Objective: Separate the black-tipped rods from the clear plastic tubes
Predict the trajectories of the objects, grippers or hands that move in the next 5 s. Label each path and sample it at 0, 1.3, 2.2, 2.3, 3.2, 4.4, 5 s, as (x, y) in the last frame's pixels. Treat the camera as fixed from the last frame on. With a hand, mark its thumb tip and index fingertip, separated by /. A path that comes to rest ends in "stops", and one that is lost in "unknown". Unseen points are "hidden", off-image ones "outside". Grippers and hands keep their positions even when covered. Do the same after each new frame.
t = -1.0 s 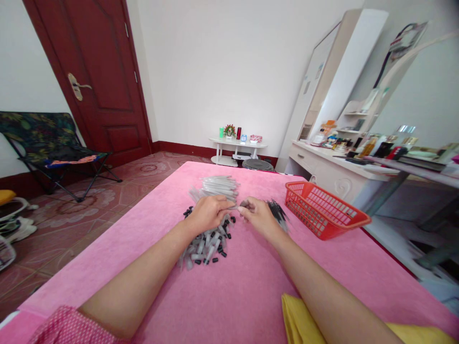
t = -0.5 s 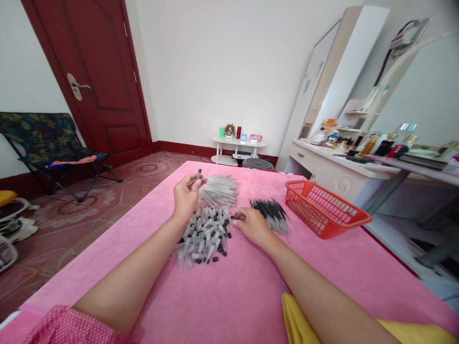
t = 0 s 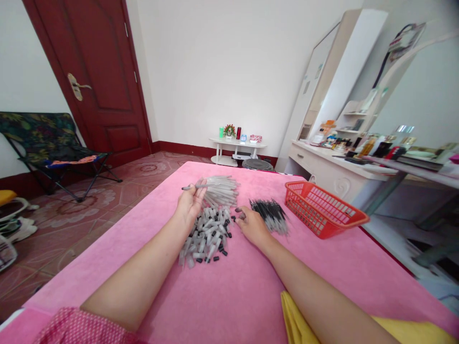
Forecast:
clear plastic pen tube: (191, 187) (200, 190) (202, 191) (202, 190) (208, 191) (313, 187) hidden
left hand: (195, 184)/(195, 182) (204, 186)/(204, 185) (207, 185)/(206, 186) (208, 185)/(207, 186) (216, 186)/(212, 187) (221, 188)/(220, 184) (215, 187)/(216, 185)
right hand: (238, 219)/(235, 211) (240, 188)/(242, 187) (237, 190)/(239, 188) (237, 190)/(239, 188) (240, 193)/(237, 192) (307, 191)/(307, 187) (229, 214)/(231, 213)

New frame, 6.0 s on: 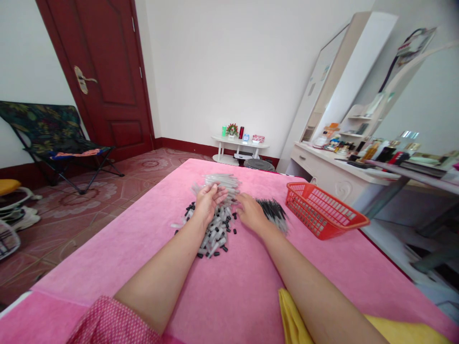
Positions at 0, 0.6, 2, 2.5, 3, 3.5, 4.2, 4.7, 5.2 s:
left hand: (218, 185)/(219, 183) (220, 185)/(221, 184) (216, 183)/(219, 186) (212, 183)/(214, 185) (216, 183)/(218, 186) (217, 184)/(217, 185) (209, 182)/(209, 182) (219, 185)/(219, 186) (223, 186)/(222, 189)
right hand: (239, 208)/(234, 200) (243, 201)/(241, 199) (260, 204)/(259, 206) (253, 200)/(250, 201) (255, 196)/(251, 196) (250, 184)/(248, 181) (236, 216)/(233, 215) (249, 193)/(247, 192) (241, 195)/(243, 193)

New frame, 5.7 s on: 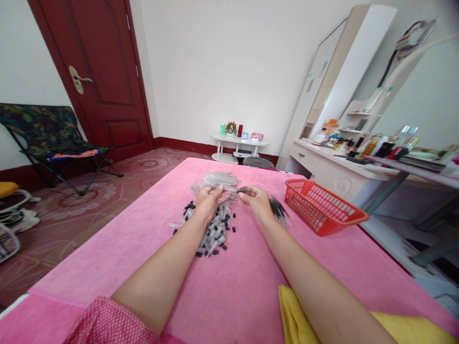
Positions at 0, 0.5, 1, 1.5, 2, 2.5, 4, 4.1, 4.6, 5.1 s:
clear plastic pen tube: (217, 191) (227, 191) (225, 191) (226, 191) (226, 192) (217, 190) (224, 189) (229, 190) (235, 190) (234, 189)
clear and black pen cap: hidden hidden hidden hidden hidden (231, 201) (258, 182) stops
left hand: (225, 186)/(223, 188) (228, 188)/(225, 188) (227, 188)/(225, 188) (226, 188)/(224, 188) (228, 189)/(227, 188) (220, 184)/(218, 185) (231, 188)/(231, 189) (233, 189)/(233, 190) (234, 191)/(234, 195) (232, 189)/(226, 200)
right hand: (239, 194)/(240, 191) (240, 187)/(240, 199) (237, 189)/(240, 197) (238, 189)/(239, 198) (238, 188)/(240, 201) (231, 202)/(232, 196) (259, 183)/(256, 180) (261, 182)/(257, 179) (261, 183)/(254, 180) (260, 184)/(252, 181)

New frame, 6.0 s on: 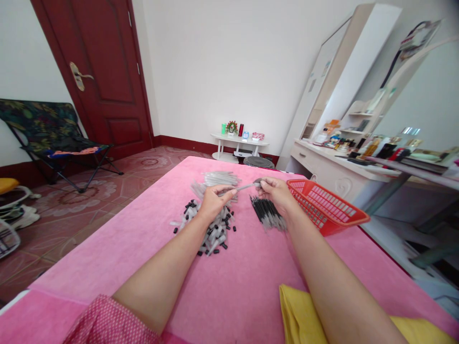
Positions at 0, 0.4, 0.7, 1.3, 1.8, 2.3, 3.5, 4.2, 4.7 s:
clear plastic pen tube: (237, 189) (235, 188) (233, 188) (236, 189) (237, 189) (238, 193) (299, 179) hidden hidden
right hand: (259, 182)/(256, 183) (256, 190)/(252, 186) (262, 179)/(262, 179) (257, 181)/(259, 178) (254, 182)/(254, 185) (252, 185)/(254, 194) (289, 181)/(288, 180) (238, 213)/(226, 208) (236, 209)/(225, 203)

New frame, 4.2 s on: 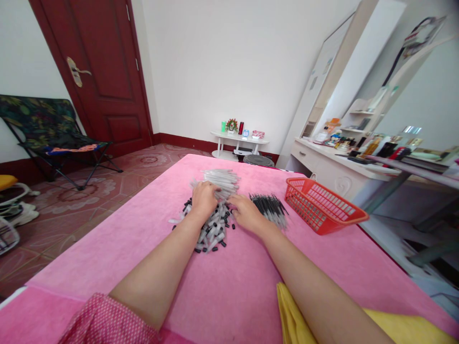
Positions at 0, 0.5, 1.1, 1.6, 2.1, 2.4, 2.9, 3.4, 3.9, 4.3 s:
clear plastic pen tube: hidden (218, 192) (221, 198) (226, 189) (211, 185) stops
left hand: (213, 194)/(222, 190) (215, 193)/(222, 189) (222, 185)/(223, 192) (232, 186)/(231, 190) (221, 181)/(221, 184) stops
right hand: (237, 211)/(225, 206) (235, 207)/(224, 201) (234, 215)/(238, 215) (238, 196)/(239, 196) (259, 210)/(259, 207) (245, 211)/(242, 210) (238, 212)/(231, 208) (249, 203)/(247, 202) (260, 209)/(264, 205) (263, 209)/(265, 204)

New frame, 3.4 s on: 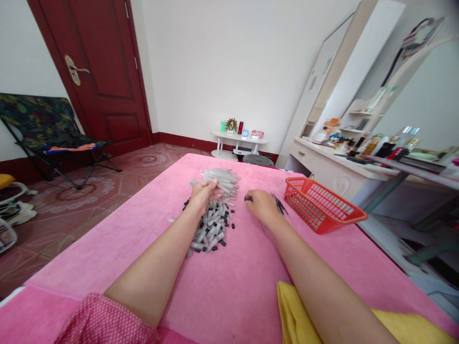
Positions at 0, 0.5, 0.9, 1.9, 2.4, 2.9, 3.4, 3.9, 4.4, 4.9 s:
small pen tip: hidden hidden hidden hidden hidden hidden hidden (233, 212) (239, 188) (239, 190)
left hand: (218, 180)/(219, 184) (219, 180)/(219, 184) (220, 180)/(219, 184) (216, 179)/(217, 183) (215, 178)/(216, 176) (203, 178)/(205, 175) (204, 178)/(206, 176) (206, 178)/(207, 177) (221, 180)/(221, 182) (221, 180)/(221, 182)
right hand: (248, 203)/(246, 202) (260, 209)/(264, 204) (263, 208)/(264, 204) (249, 205)/(246, 207) (252, 176)/(248, 179) (234, 207)/(230, 204) (233, 208)/(230, 208) (235, 211)/(232, 210) (240, 189)/(238, 184) (238, 192)/(238, 188)

